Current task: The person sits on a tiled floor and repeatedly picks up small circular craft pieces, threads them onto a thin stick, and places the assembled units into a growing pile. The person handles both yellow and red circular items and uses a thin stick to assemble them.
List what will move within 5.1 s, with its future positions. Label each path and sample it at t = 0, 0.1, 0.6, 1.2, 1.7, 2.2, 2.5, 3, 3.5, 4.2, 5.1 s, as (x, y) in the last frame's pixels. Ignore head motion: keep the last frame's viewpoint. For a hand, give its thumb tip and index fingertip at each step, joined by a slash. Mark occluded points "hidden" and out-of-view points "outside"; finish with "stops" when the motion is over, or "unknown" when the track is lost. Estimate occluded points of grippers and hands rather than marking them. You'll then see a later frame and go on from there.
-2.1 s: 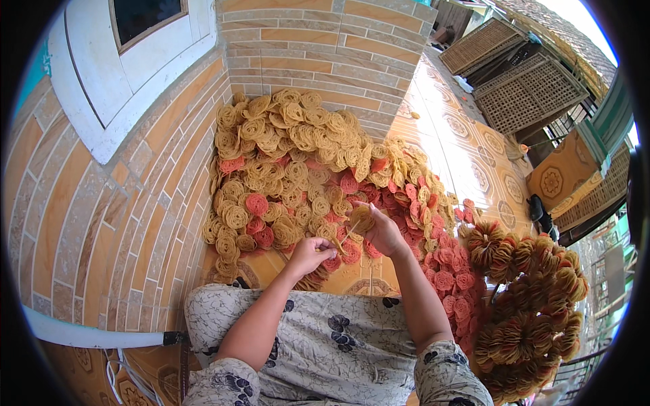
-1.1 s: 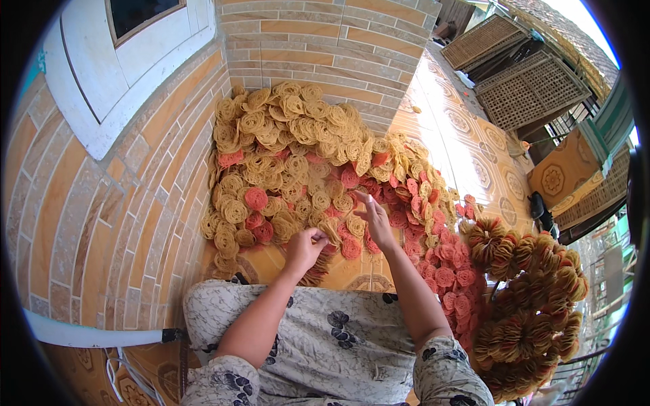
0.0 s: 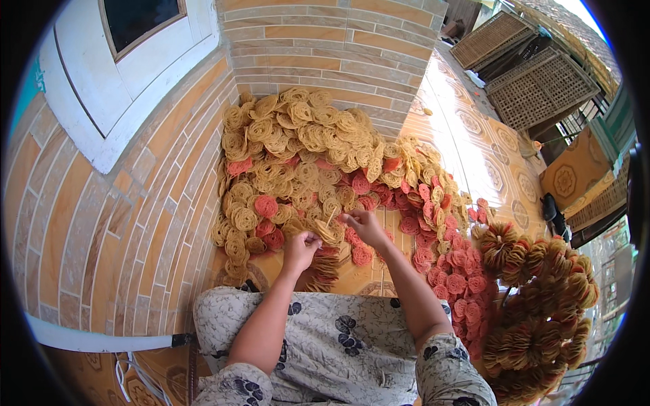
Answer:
yellow disc: hidden (337, 228) (352, 213) hidden hidden hidden hidden hidden hidden hidden hidden
yellow disc: hidden hidden hidden (368, 222) (352, 209) hidden hidden hidden hidden hidden hidden
left hand: (321, 240)/(318, 240) (316, 240)/(313, 240) (326, 249)/(323, 247) (330, 251)/(327, 249) (329, 246)/(325, 245) (328, 247)/(325, 246) (328, 248)/(325, 246) (329, 246)/(326, 245) (328, 245)/(326, 244) (323, 242)/(321, 241) (336, 244)/(333, 242)
right hand: (343, 223)/(345, 214) (336, 233)/(341, 216) (350, 221)/(357, 218) (372, 223)/(377, 215) (358, 214)/(361, 213) (371, 215)/(371, 209) (357, 224)/(363, 216) (354, 209)/(359, 210) (354, 208)/(359, 208) (357, 201)/(351, 191) (358, 212)/(357, 211)

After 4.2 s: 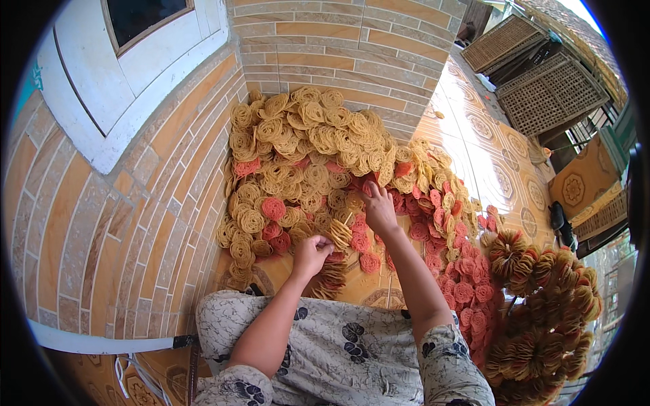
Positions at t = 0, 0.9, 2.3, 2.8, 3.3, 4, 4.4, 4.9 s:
thin stick with string of threaded discs: (329, 276) (332, 276) (359, 275) (342, 296) (334, 274) (333, 276) stops
red disc: hidden hidden hidden hidden hidden (369, 209) (362, 212) (357, 214)
left hand: (331, 246)/(329, 245) (344, 250)/(341, 247) (377, 272)/(375, 246) (351, 277)/(353, 273) (346, 248)/(343, 253) stops
right hand: (367, 205)/(361, 195) (369, 218)/(368, 217) (411, 237)/(429, 250) (376, 233)/(396, 232) (383, 223)/(383, 215) (380, 213)/(379, 206) (371, 210)/(371, 211) (366, 212)/(368, 209)

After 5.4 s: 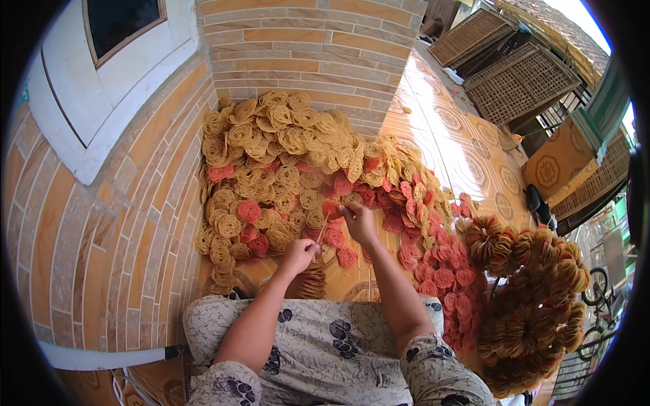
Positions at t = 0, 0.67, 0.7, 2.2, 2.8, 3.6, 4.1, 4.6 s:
thin stick with string of threaded discs: (312, 278) (314, 279) (313, 279) (315, 278) (325, 311) (315, 280) stops
red disc: (331, 209) (326, 249) (326, 249) hidden hidden hidden hidden hidden
left hand: (318, 245)/(317, 251) (323, 254)/(320, 257) (323, 255)/(320, 258) (333, 249)/(333, 248) (338, 307)/(339, 313) (323, 251)/(322, 259) (327, 255)/(325, 264) (327, 255)/(325, 264)
right hand: (340, 207)/(342, 207) (368, 232)/(371, 226) (365, 231)/(369, 223) (349, 213)/(354, 212) (274, 252)/(266, 222) (345, 219)/(344, 228) (359, 203)/(341, 202) (345, 218)/(343, 214)

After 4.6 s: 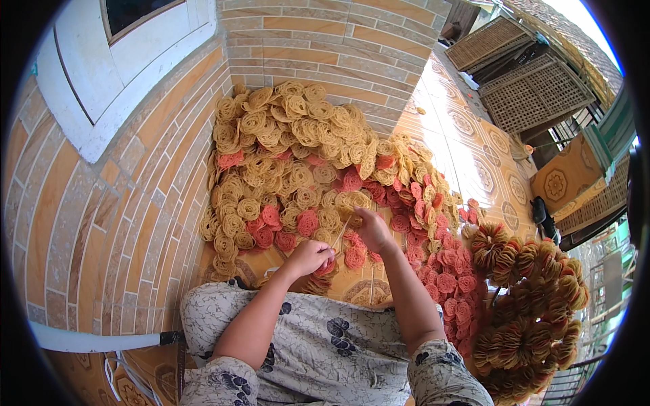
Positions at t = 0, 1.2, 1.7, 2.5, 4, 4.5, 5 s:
small stack of yellow discs: (351, 206) (343, 212) (325, 230) hidden hidden hidden hidden
right hand: (353, 214)/(351, 210) (348, 218)/(343, 222) (348, 221)/(353, 206) (347, 217)/(348, 205) (356, 207)/(355, 211) (344, 211)/(340, 209) (354, 199)/(347, 205)

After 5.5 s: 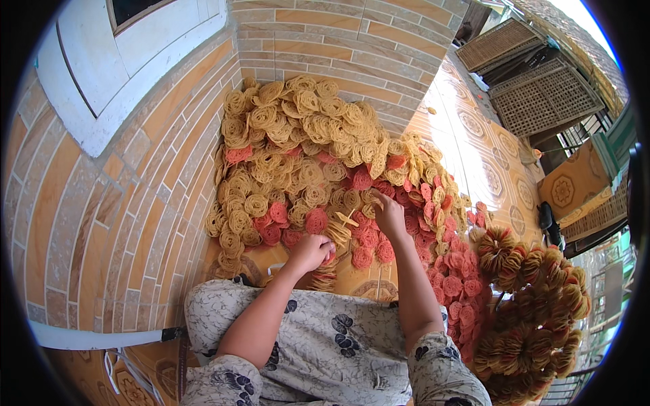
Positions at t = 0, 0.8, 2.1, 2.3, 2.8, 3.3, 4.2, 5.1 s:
thin stick with string of threaded discs: (322, 274) (320, 275) (323, 274) (324, 274) (323, 275) (320, 276) (321, 275) (344, 262)
yellow disc: (372, 204) (352, 206) hidden hidden hidden hidden hidden hidden
red disc: hidden hidden (399, 203) (379, 218) (365, 212) (351, 213) hidden hidden
left hand: (334, 244)/(330, 252) (334, 244)/(330, 252) (333, 243)/(331, 251) (334, 245)/(331, 252) (335, 245)/(332, 253) (334, 246)/(330, 252) (334, 246)/(330, 253) (246, 209)/(253, 208)
right hand: (376, 200)/(376, 196) (359, 202)/(360, 202) (397, 202)/(402, 198) (389, 216)/(397, 209) (370, 205)/(373, 205) (354, 212)/(357, 207) (365, 206)/(367, 203) (424, 223)/(425, 225)

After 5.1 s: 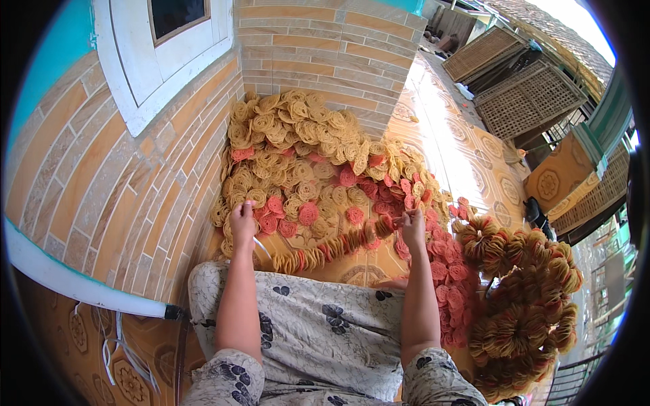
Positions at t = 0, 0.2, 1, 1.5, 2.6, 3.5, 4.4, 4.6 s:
thin stick with string of threaded discs: (333, 248) (337, 246) (365, 238) (343, 256) (348, 261) (336, 254) (336, 254) (325, 246)
left hand: (248, 200)/(253, 201) (226, 212)/(230, 211) (272, 210)/(279, 212) (364, 219)/(364, 209) (334, 236)/(332, 236) (293, 213)/(297, 216) (341, 241)/(341, 235) (317, 223)/(314, 223)
right hand: (405, 212)/(406, 215) (406, 219)/(406, 221) (433, 186)/(432, 190) (382, 206)/(382, 211) (417, 286)/(415, 280) (404, 255)/(404, 252) (350, 233)/(350, 230) (335, 216)/(337, 211)

